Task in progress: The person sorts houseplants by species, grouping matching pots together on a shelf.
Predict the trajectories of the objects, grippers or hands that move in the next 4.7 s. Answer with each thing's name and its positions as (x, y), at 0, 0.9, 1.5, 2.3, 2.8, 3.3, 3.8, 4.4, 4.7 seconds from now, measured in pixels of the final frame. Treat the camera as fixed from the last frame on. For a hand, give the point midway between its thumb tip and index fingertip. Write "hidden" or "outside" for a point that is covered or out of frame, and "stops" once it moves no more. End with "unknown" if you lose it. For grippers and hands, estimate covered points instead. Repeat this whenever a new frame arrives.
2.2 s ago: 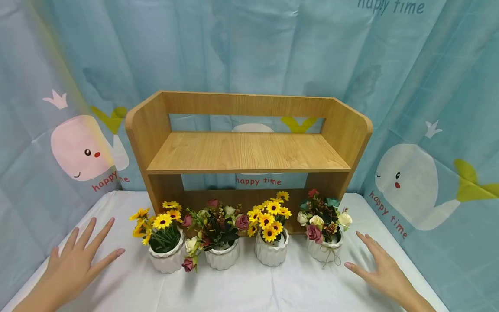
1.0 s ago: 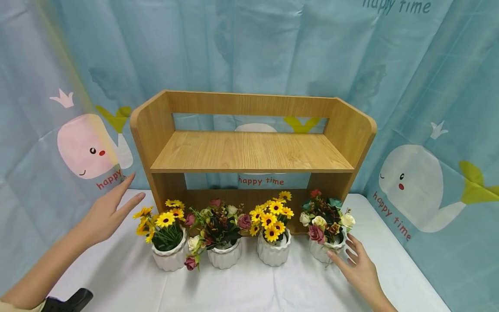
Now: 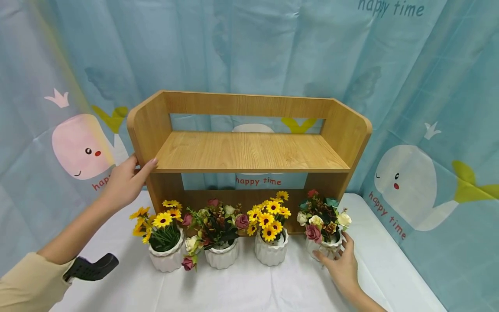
white pot of pink, cream and teal roses: (324, 232) (323, 232) (328, 232) (335, 225) (338, 217) (336, 201) (332, 181) (303, 150) (282, 138)
right hand: (328, 243) (326, 241) (331, 241) (340, 233) (345, 224) (345, 208) (343, 189) (310, 156) (289, 145)

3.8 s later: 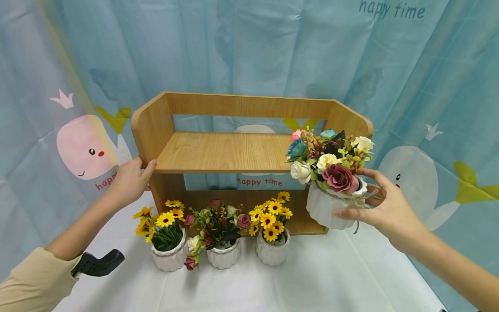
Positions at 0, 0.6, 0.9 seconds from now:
white pot of pink, cream and teal roses: (333, 181) (304, 151) (284, 139)
right hand: (344, 189) (311, 157) (291, 145)

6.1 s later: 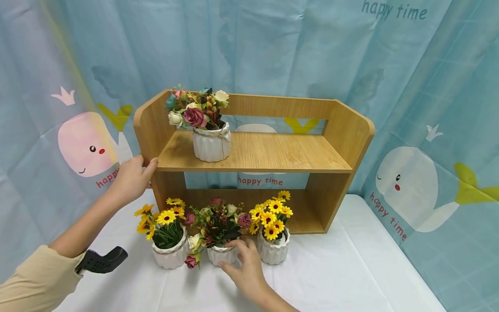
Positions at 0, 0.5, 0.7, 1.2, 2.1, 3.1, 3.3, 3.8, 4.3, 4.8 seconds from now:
white pot of mauve and cream roses: (220, 236) (214, 245) (215, 246) (214, 246) (215, 236) (219, 226) (221, 218) (234, 196) (253, 169) (273, 143)
right hand: (214, 259) (217, 266) (216, 265) (216, 254) (218, 243) (220, 232) (225, 226) (240, 204) (261, 175) (277, 146)

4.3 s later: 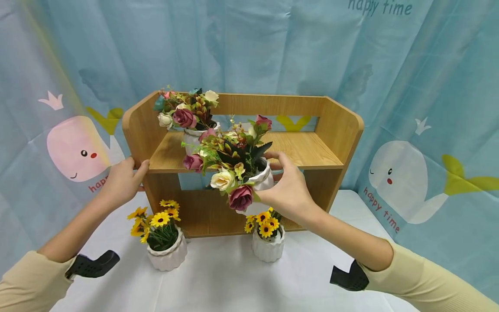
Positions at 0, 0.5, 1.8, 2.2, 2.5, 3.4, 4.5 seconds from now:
white pot of mauve and cream roses: (243, 168) (263, 141) (276, 127) stops
right hand: (252, 173) (268, 144) (279, 129) (279, 130) (280, 135) (290, 157) (286, 208)

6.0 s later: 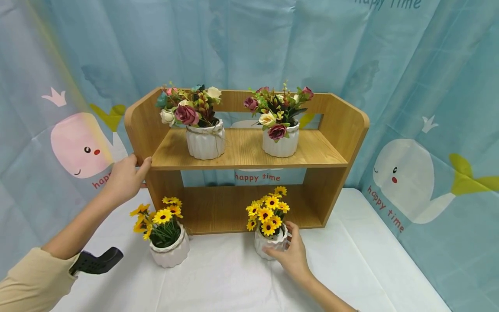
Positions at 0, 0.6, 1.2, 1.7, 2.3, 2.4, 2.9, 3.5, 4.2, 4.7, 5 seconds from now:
white pot of dense yellow sunflowers: (269, 226) (270, 226) (263, 224) (253, 219) (239, 211) (236, 210) (226, 203) (218, 198) stops
right hand: (269, 237) (268, 237) (262, 235) (252, 230) (238, 222) (235, 220) (225, 213) (215, 203) (215, 204) (216, 208) (218, 213)

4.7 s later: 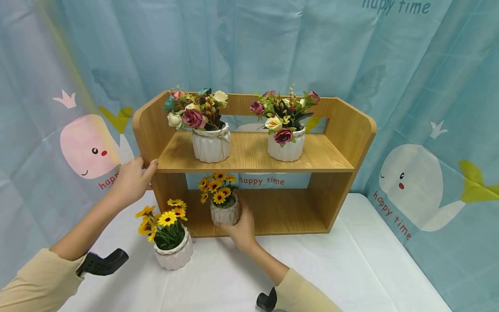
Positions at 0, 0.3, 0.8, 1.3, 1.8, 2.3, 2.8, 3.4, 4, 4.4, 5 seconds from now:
white pot of yellow sunflowers with green grass: (169, 237) (169, 237) (169, 237) (169, 237) (169, 237) (168, 236) (167, 238) (168, 242) (168, 243) (174, 245) (193, 244)
right hand: (221, 210) (222, 216) (208, 227) (187, 237) (172, 242) (163, 242) (165, 244) (166, 248) (166, 252) (171, 254) (190, 252)

